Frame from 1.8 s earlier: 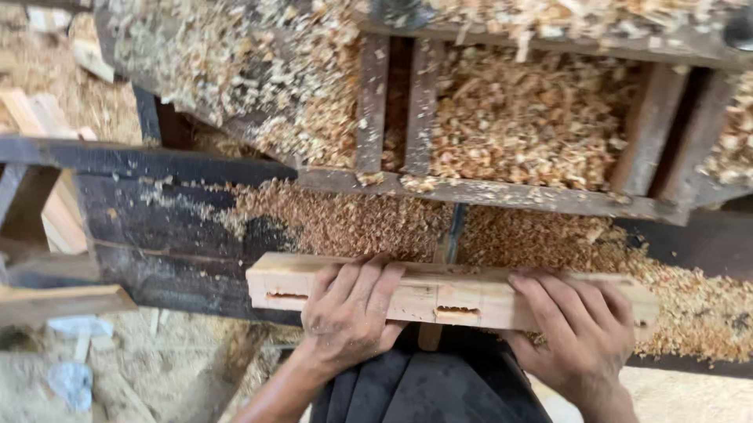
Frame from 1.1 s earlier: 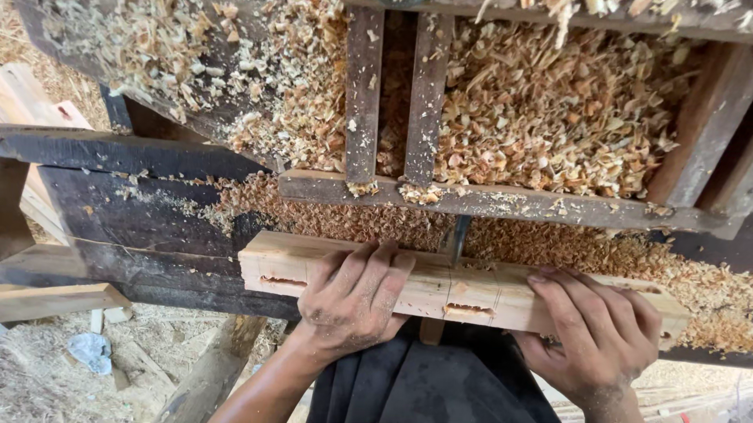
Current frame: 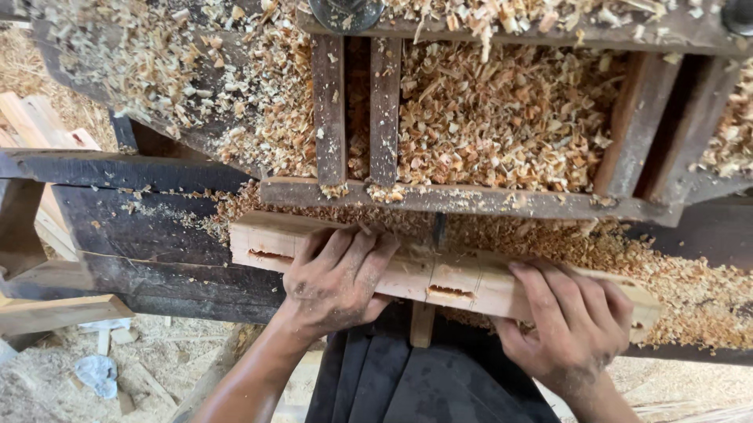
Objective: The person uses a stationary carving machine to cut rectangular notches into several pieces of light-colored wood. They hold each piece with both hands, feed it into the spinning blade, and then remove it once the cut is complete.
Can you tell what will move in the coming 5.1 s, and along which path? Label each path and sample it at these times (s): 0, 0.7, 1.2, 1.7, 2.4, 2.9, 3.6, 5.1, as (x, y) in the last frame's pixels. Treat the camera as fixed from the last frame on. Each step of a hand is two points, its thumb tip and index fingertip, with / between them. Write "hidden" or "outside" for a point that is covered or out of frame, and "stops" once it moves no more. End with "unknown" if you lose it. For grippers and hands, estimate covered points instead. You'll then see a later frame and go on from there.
light wooden beam with several slots: (442, 276) (451, 243) (439, 266) (441, 270) (420, 270) (401, 278) (409, 267) (417, 279)
left hand: (386, 280)/(387, 232) (385, 267)/(368, 234) (378, 280)/(381, 236) (377, 277)/(388, 228) (368, 290)/(359, 233) (349, 293)/(352, 245) (358, 260)/(362, 218) (371, 328)/(341, 290)
right hand: (510, 294)/(520, 265) (504, 257)/(506, 207) (501, 270)/(516, 244) (497, 290)/(518, 259) (488, 286)/(489, 250) (472, 304)/(479, 267) (491, 290)/(492, 248) (480, 406)/(494, 399)

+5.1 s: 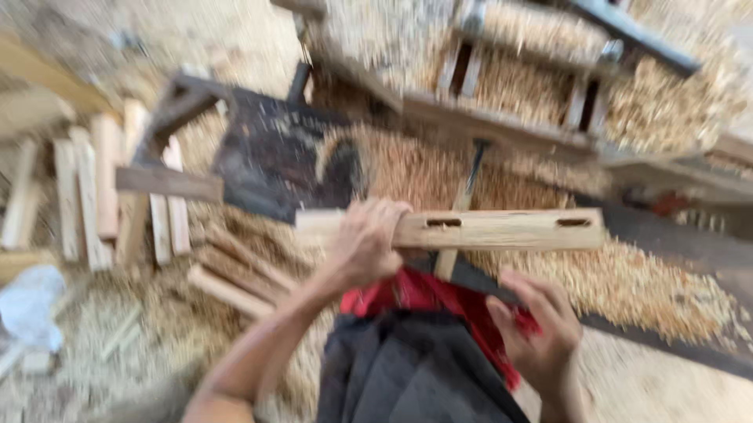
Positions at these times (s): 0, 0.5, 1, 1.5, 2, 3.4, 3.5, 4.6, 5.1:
light wooden beam with several slots: (449, 229) (425, 112) (266, 125) hidden hidden (107, 183) stops
light wooden beam with pencil marks: (233, 294) (233, 294) (233, 294) (233, 294) (233, 294) (228, 274) (222, 269) (438, 250) (548, 312)
left hand: (415, 247)/(406, 206) (435, 196)/(413, 176) (301, 206)/(276, 184) unknown
right hand: (494, 300)/(508, 278) (472, 298)/(481, 277) (451, 288)/(453, 270) (407, 279)/(408, 262) (435, 313)/(433, 295) unknown

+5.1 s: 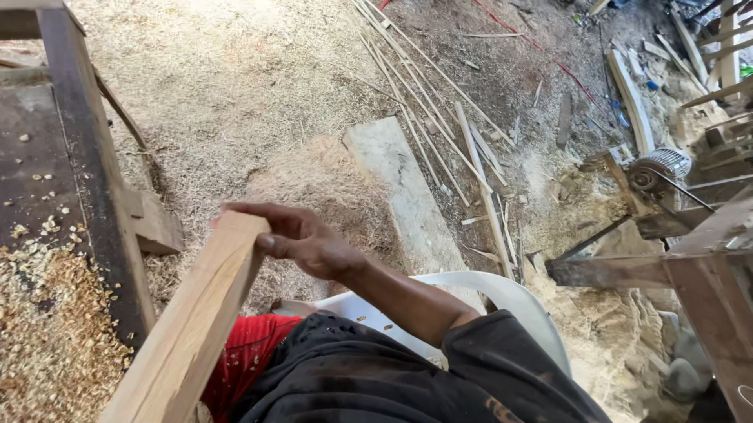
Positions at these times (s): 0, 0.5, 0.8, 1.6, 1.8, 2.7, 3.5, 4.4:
light wooden beam with pencil marks: (159, 382) outside (141, 366) (247, 386) (256, 420) (193, 304) (172, 267) outside
right hand: (261, 242)/(232, 208) (125, 279)/(76, 256) (79, 343)/outside (118, 354)/(115, 324) (136, 397)/(131, 355) (181, 396)/(114, 419) (169, 350)/(94, 358) outside

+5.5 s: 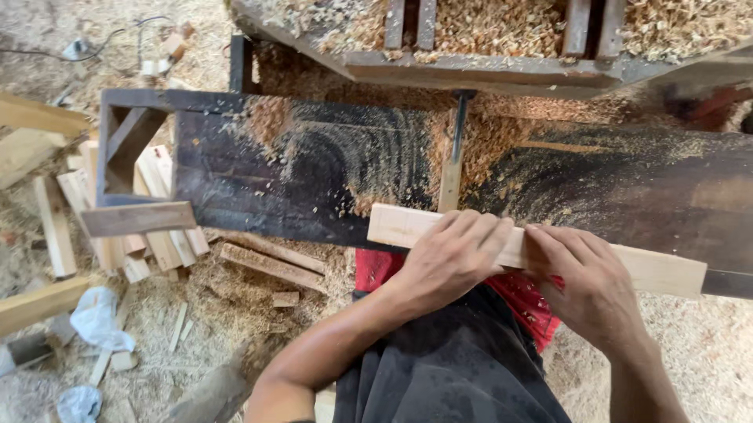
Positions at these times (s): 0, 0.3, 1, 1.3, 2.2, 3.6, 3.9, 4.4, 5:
light wooden beam with pencil marks: (532, 250) (548, 241) (570, 191) (571, 178) (577, 171) (588, 178) (582, 172) (582, 169) (585, 165)
left hand: (497, 260)/(502, 212) (406, 256)/(366, 193) (445, 215)/(418, 181) (446, 203)/(422, 169) (448, 196)/(426, 167) (451, 203)/(426, 176) (452, 197)/(429, 169) (456, 196)/(431, 166) (455, 181)/(432, 154)
right hand: (529, 277)/(534, 227) (502, 273)/(532, 216) (508, 228)/(527, 198) (512, 220)/(530, 191) (509, 209)/(531, 182) (526, 218)/(537, 183) (519, 209)/(533, 181) (525, 208)/(537, 179) (527, 202)/(540, 170)

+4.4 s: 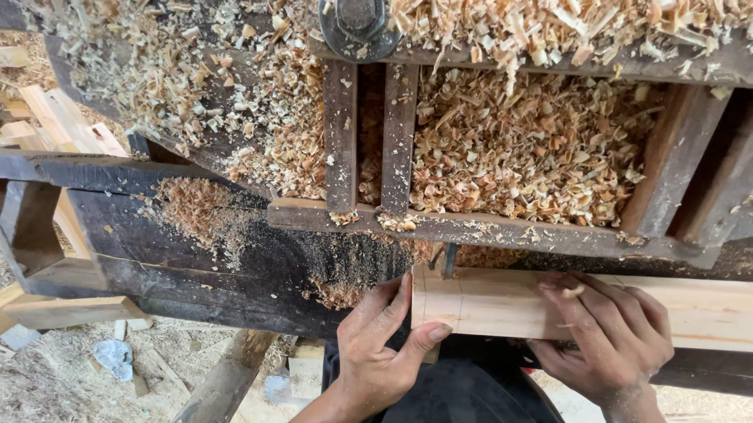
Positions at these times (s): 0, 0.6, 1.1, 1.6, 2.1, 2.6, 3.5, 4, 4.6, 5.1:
light wooden beam with pencil marks: (614, 309) (620, 304) (618, 326) (626, 320) (626, 312) (625, 281) (629, 318) (630, 317) (628, 308) (633, 308)
left hand: (443, 325)/(413, 273) (443, 308)/(413, 259) (450, 339)/(421, 284) (451, 336)/(422, 281) (452, 321)/(425, 268) (460, 320)/(425, 271) (460, 347)/(423, 295) (464, 344)/(428, 290) (469, 345)/(428, 289) (469, 334)/(432, 283)
right hand: (531, 312)/(551, 283) (534, 305)/(557, 274) (531, 327)/(554, 297) (531, 324)/(559, 293) (534, 316)/(563, 283) (551, 291)/(565, 259) (549, 325)/(568, 292) (545, 320)/(567, 287) (557, 313)/(573, 281) (554, 313)/(575, 282)

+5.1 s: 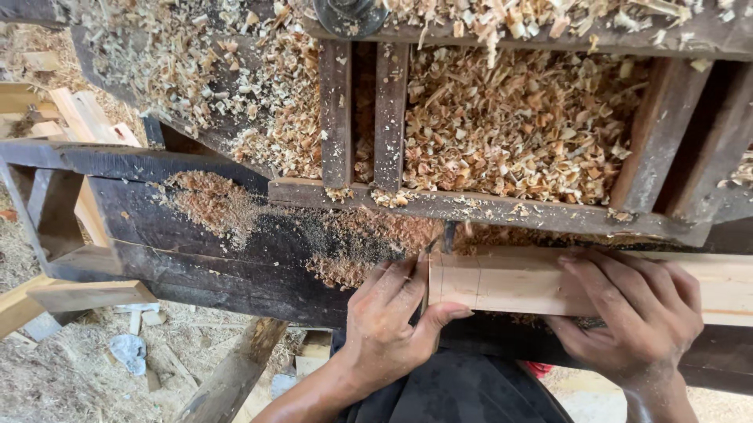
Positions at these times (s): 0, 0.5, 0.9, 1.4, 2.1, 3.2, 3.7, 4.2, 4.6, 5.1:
light wooden beam with pencil marks: (629, 284) (653, 315) (633, 349) (619, 346) (593, 353) (646, 318) (587, 298) (545, 289) (591, 357) (557, 373)
left hand: (466, 310)/(430, 260) (456, 309)/(429, 265) (442, 312)/(426, 271) (434, 297)/(426, 247) (421, 310)/(409, 264) (439, 294)/(423, 251) unknown
right hand: (554, 295)/(574, 263) (541, 294)/(564, 265) (524, 318)/(552, 289) (510, 315)/(547, 291) (498, 326)/(532, 304) (524, 309)/(555, 269) (529, 313)/(566, 277) (502, 339)/(547, 309) (487, 332)/(511, 325) (662, 411)/outside

